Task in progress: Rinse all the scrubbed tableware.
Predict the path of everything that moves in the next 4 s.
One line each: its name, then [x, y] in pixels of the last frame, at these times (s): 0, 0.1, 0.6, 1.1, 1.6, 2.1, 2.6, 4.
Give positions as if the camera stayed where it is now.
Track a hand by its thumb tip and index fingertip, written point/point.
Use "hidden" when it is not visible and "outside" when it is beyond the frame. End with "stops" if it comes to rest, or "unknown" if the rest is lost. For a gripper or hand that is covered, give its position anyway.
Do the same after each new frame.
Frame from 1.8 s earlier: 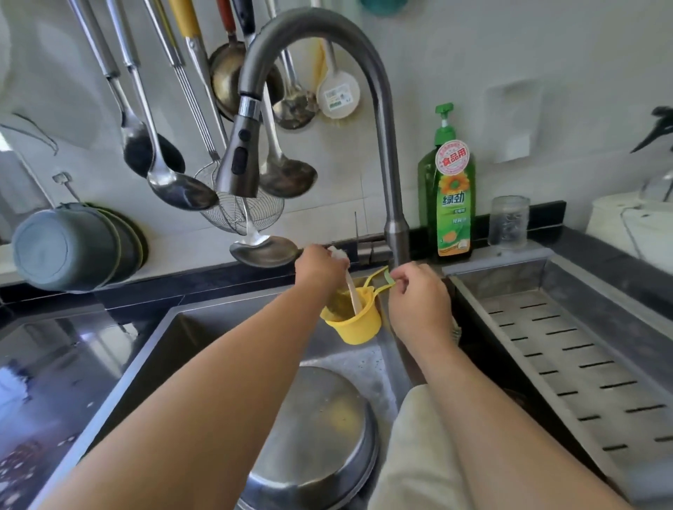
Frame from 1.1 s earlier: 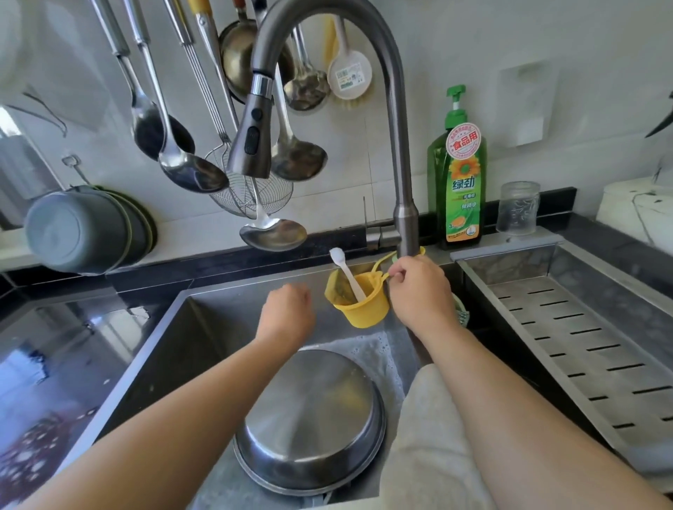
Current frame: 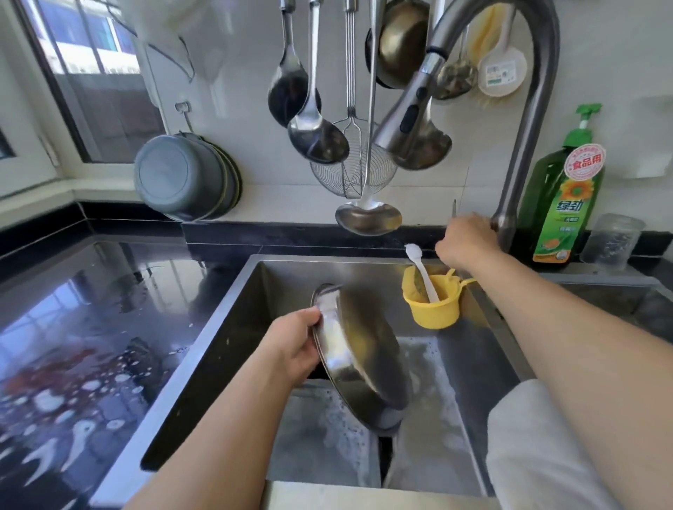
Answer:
round stainless steel pan: [363, 358] [364, 358] [360, 356] [369, 363] [382, 367] [382, 370] [390, 365] [378, 368]
pull-out faucet spray head: [407, 114] [407, 114] [403, 107] [359, 204] [369, 214] [392, 211] [450, 244] [396, 229]
thin metal faucet lever: [454, 213] [446, 218] [444, 226] hidden hidden hidden hidden hidden
left hand: [318, 319]/[333, 319] [323, 315]/[335, 316] [316, 327]/[324, 320] [328, 315]/[320, 330] [324, 336]/[335, 330] [318, 341]/[334, 333] [335, 337]/[349, 323] [294, 364]/[297, 362]
right hand: [443, 243]/[454, 233] [447, 250]/[449, 237] [413, 53]/[409, 74] [361, 172]/[360, 184] [362, 187]/[373, 186] [386, 187]/[403, 175] [440, 227]/[450, 215] [393, 211]/[406, 193]

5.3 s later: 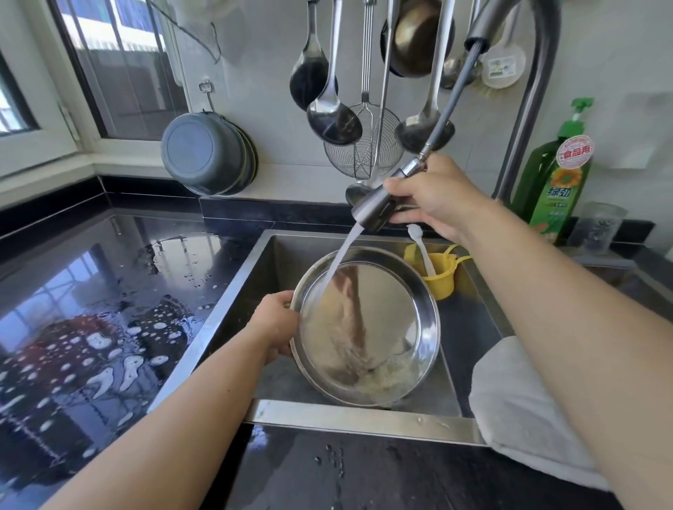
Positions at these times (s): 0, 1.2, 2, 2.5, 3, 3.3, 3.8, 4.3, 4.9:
round stainless steel pan: [365, 326] [349, 316] [376, 342] [370, 314] [340, 289] [342, 264] [357, 324] [359, 305] [349, 305]
pull-out faucet spray head: [381, 203] [438, 222] [418, 215] [395, 212] [459, 221] [484, 221] [440, 211] [422, 216] [471, 228]
left hand: [302, 320]/[318, 305] [292, 288]/[294, 285] [300, 346]/[310, 354] [296, 338]/[316, 323] [298, 239]/[305, 240] [309, 215]/[330, 205] [284, 298]/[286, 298] [281, 340]/[299, 321] [316, 259]/[329, 236]
right hand: [383, 185]/[392, 172] [428, 205]/[442, 188] [412, 197]/[427, 178] [390, 192]/[399, 183] [436, 205]/[448, 186] [457, 207]/[469, 187] [421, 192]/[441, 175] [408, 199]/[414, 186] [439, 212]/[441, 198]

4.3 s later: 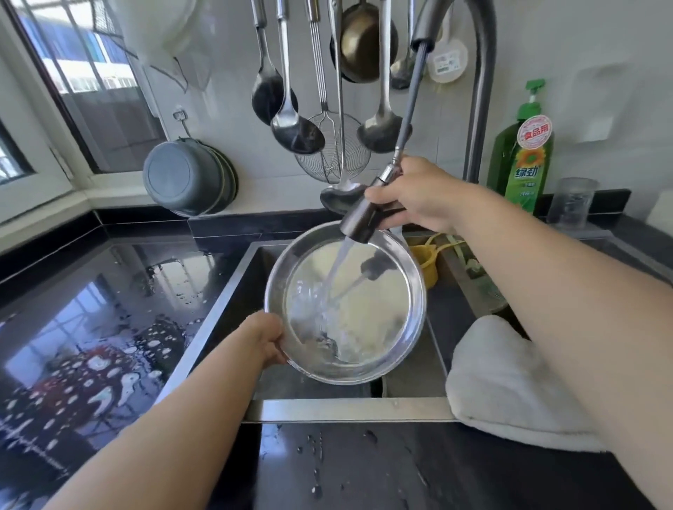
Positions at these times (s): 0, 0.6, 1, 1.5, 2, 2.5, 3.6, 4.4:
round stainless steel pan: [345, 303] [328, 304] [338, 328] [335, 325] [339, 295] [350, 329] [303, 259] [377, 261]
pull-out faucet spray head: [367, 212] [404, 220] [362, 210] [356, 202] [419, 220] [382, 206] [405, 105] [405, 105]
left hand: [273, 344]/[289, 325] [294, 264]/[304, 241] [289, 290]/[314, 244] [290, 290]/[313, 238] [309, 232]/[308, 226] [283, 305]/[294, 303] [306, 215]/[330, 187] [357, 234]/[402, 188]
right hand: [367, 197]/[372, 185] [396, 206]/[398, 192] [359, 194]/[364, 184] [351, 186]/[364, 172] [410, 206]/[417, 190] [377, 189]/[394, 170] [438, 223]/[424, 203] [542, 213]/[533, 187]

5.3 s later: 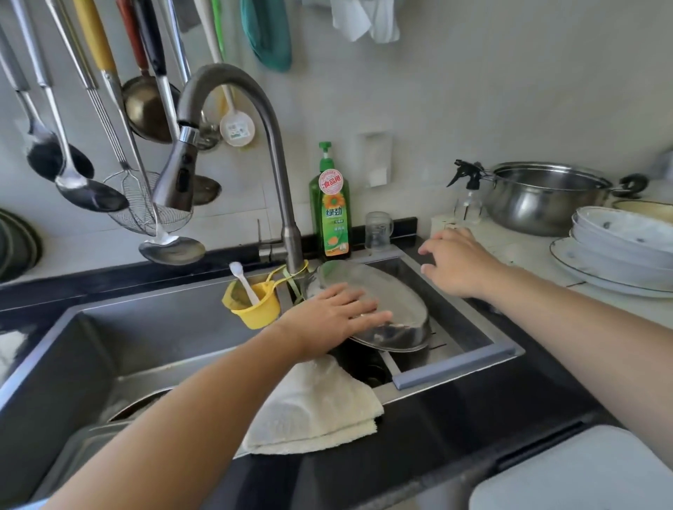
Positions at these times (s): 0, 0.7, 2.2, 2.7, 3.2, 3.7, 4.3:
rectangular metal tray: [79, 454] [79, 454] [98, 455] [55, 449] outside [16, 383] [59, 382]
pull-out faucet spray head: [177, 174] [177, 174] [177, 174] [177, 174] [177, 174] [177, 174] [150, 264]
thin metal faucet lever: [260, 238] [260, 238] [260, 238] [260, 238] [251, 234] [238, 244] [238, 244]
left hand: [333, 331]/[389, 307] [108, 417]/[114, 414] [114, 436]/[98, 423] [86, 408]/[84, 415] [82, 356]/[81, 350] [109, 375]/[120, 367] [124, 393]/[132, 379]
right hand: [422, 262]/[419, 247] [284, 306]/[282, 315] [253, 357]/[255, 369] [257, 353]/[260, 370] [248, 245]/[256, 231] [187, 198]/[178, 181] [133, 258]/[139, 246]

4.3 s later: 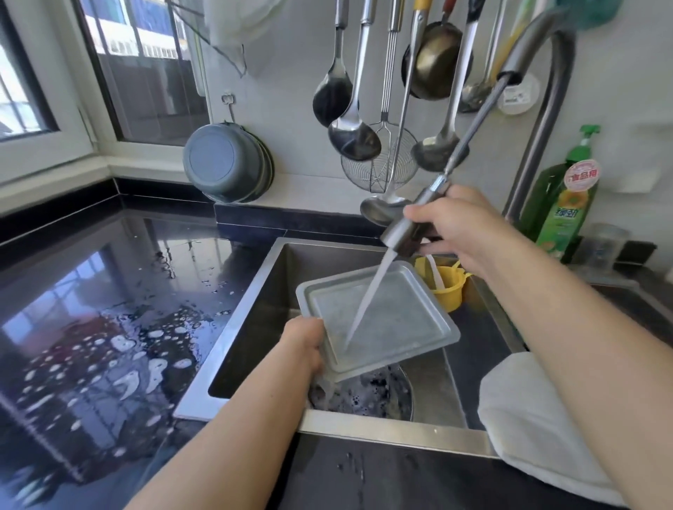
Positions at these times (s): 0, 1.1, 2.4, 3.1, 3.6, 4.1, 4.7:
rectangular metal tray: [376, 319] [361, 348] [407, 334] [373, 340] [375, 317] [359, 318] [360, 330]
pull-out faucet spray head: [412, 223] [377, 224] [482, 266] [403, 240] [393, 244] [440, 253] [413, 243]
left hand: [328, 332]/[332, 321] [322, 321]/[327, 312] [392, 314]/[382, 309] [346, 301]/[360, 307] [343, 298]/[353, 292] [303, 300]/[308, 294] [312, 299]/[322, 293]
right hand: [404, 213]/[409, 202] [370, 213]/[384, 201] [473, 252]/[490, 235] [396, 232]/[406, 216] [390, 239]/[390, 217] [432, 248]/[444, 228] [404, 235]/[419, 220]

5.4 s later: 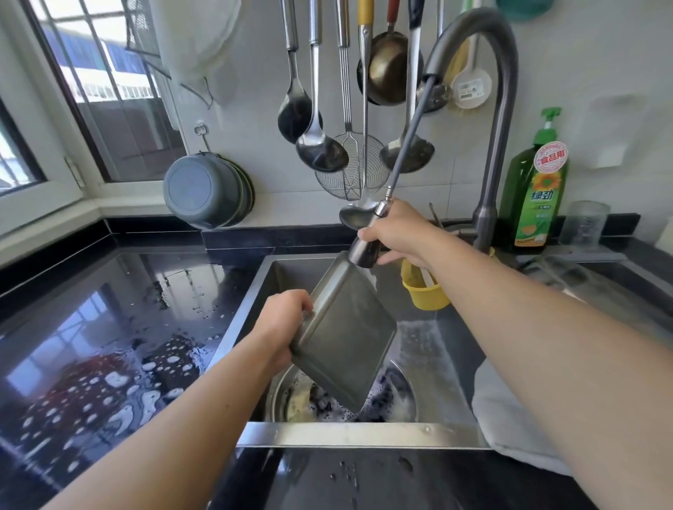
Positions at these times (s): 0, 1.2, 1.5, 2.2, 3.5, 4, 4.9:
round stainless steel pan: [594, 300] [594, 300] [594, 300] [594, 300] [594, 300] [609, 305] outside
rectangular metal tray: [345, 331] [334, 306] [324, 326] [355, 343] [332, 322] [419, 296] [636, 316]
pull-out faucet spray head: [369, 242] [438, 251] [413, 260] [353, 241] [426, 133] stops
thin metal faucet lever: [435, 217] [435, 217] [435, 217] [435, 217] [446, 210] [454, 215] [454, 215]
left hand: [313, 311]/[309, 308] [327, 306]/[324, 303] [284, 353]/[301, 346] [310, 332]/[313, 339] [328, 279]/[324, 277] [416, 252]/[415, 271] [637, 329]/[622, 339]
right hand: [359, 233]/[365, 216] [424, 249]/[436, 230] [401, 255]/[405, 243] [343, 233]/[348, 224] [451, 230]/[448, 217] [586, 349]/[608, 300] outside

